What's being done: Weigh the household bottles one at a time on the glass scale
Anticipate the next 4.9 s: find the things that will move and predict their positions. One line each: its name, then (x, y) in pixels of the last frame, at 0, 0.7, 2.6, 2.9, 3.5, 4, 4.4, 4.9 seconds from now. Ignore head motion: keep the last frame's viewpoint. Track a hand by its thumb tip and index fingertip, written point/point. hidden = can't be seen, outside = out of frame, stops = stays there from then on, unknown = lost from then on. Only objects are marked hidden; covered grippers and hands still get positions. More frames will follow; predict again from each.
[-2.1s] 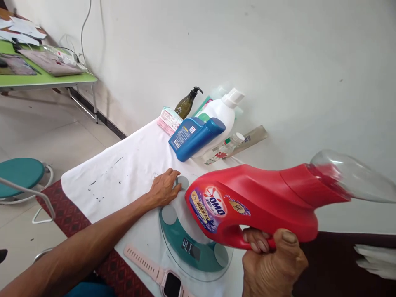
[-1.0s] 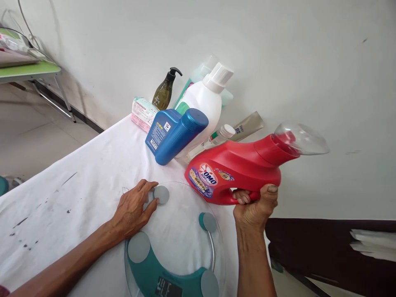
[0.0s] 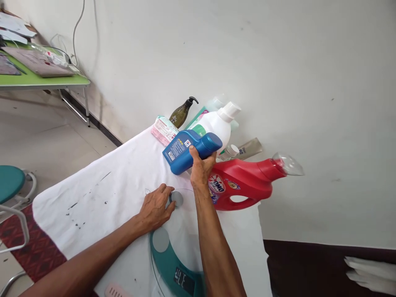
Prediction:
blue plastic bottle: (189, 151) (242, 255) (261, 292) (261, 292) (256, 286) outside outside (290, 195)
left hand: (172, 202)/(175, 193) (174, 202)/(174, 192) (180, 211)/(175, 202) (180, 209)/(175, 201) (182, 210)/(176, 203) (186, 211)/(177, 202) (184, 209)/(175, 201) (180, 209)/(173, 200)
right hand: (193, 146)/(203, 146) (246, 266)/(258, 250) unknown

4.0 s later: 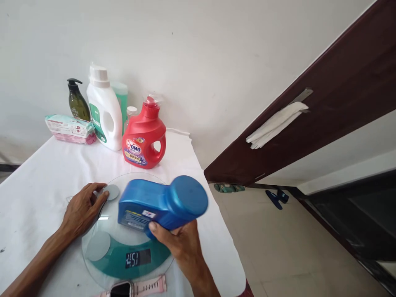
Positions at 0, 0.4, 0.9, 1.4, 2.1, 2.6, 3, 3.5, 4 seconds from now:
red OMO detergent bottle: (145, 139) (145, 139) (145, 139) (145, 139) (171, 123) (158, 200) (155, 194) (167, 182) (167, 182)
blue plastic bottle: (158, 206) (219, 157) (188, 127) (175, 132) stops
left hand: (108, 190)/(106, 188) (109, 190)/(106, 189) (110, 192)/(108, 189) (111, 186)/(110, 187) (106, 189)/(108, 189) (102, 191)/(106, 191) (103, 192)/(107, 190) (106, 193)/(107, 190) (112, 198)/(108, 189)
right hand: (151, 226)/(154, 209) (208, 160)/(218, 152) (185, 128)/(192, 124) (175, 130)/(181, 130) (178, 123)/(189, 149) (169, 225)/(192, 236) (167, 213)/(182, 227) (196, 206)/(178, 200) (189, 197)/(183, 213)

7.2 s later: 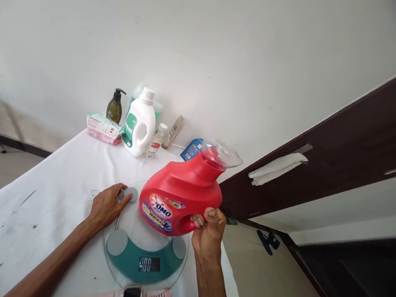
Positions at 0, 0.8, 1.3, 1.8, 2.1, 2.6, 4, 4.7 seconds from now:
red OMO detergent bottle: (181, 194) (199, 148) (196, 148) stops
small clear bottle with white cap: (157, 142) (157, 142) (157, 142) (157, 142) (157, 142) (157, 142) (158, 140) (159, 191)
left hand: (129, 193)/(126, 190) (130, 191)/(128, 191) (132, 189)/(129, 190) (130, 191)/(129, 191) (130, 192)/(129, 191) (122, 186)/(121, 183) (113, 179)/(113, 178) (117, 184)/(116, 179)
right hand: (205, 204)/(209, 223) (209, 145)/(207, 159) unknown

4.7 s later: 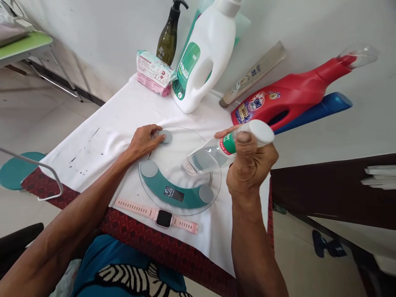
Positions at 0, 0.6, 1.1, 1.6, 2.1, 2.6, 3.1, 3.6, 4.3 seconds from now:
small clear bottle with white cap: (220, 152) (223, 154) (223, 154) (223, 154) (224, 154) (220, 152) (301, 117) (252, 86) (249, 86)
right hand: (246, 127)/(222, 139) (252, 172)/(231, 172) (237, 165)/(226, 172) (233, 164)/(226, 171) (228, 152)/(259, 126) (200, 154)/(221, 143) (270, 113)/(295, 115) (239, 86)/(253, 87) (208, 113)/(212, 118)

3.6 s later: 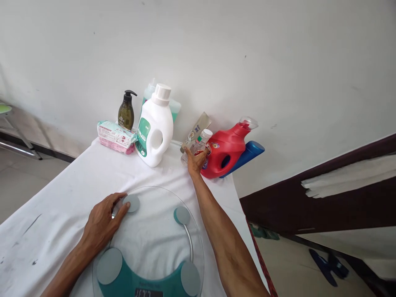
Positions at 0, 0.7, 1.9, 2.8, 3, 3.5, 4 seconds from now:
small clear bottle with white cap: (197, 146) (193, 153) stops
white detergent jug with green label: (154, 129) (154, 129) (211, 211) (199, 211) (199, 211) (199, 211) (193, 224)
right hand: (189, 145)/(199, 144) (167, 178)/(173, 178) (262, 235)/(266, 261) (229, 251)/(212, 266) (211, 243)/(207, 268) (204, 244)/(208, 266) (264, 280)/(227, 222)

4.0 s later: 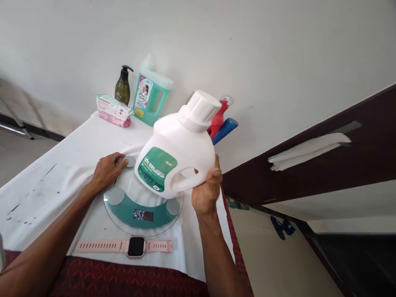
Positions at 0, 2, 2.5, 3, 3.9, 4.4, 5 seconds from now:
small clear bottle with white cap: (182, 121) (182, 121) (186, 122) (192, 117) (154, 167) stops
white detergent jug with green label: (178, 155) (226, 149) stops
right hand: (212, 165)/(200, 153) (199, 141)/(211, 136) (175, 124)/(189, 126) (179, 117)/(185, 118) (144, 182)/(158, 160) (185, 177)/(182, 179) (180, 179)/(181, 179)

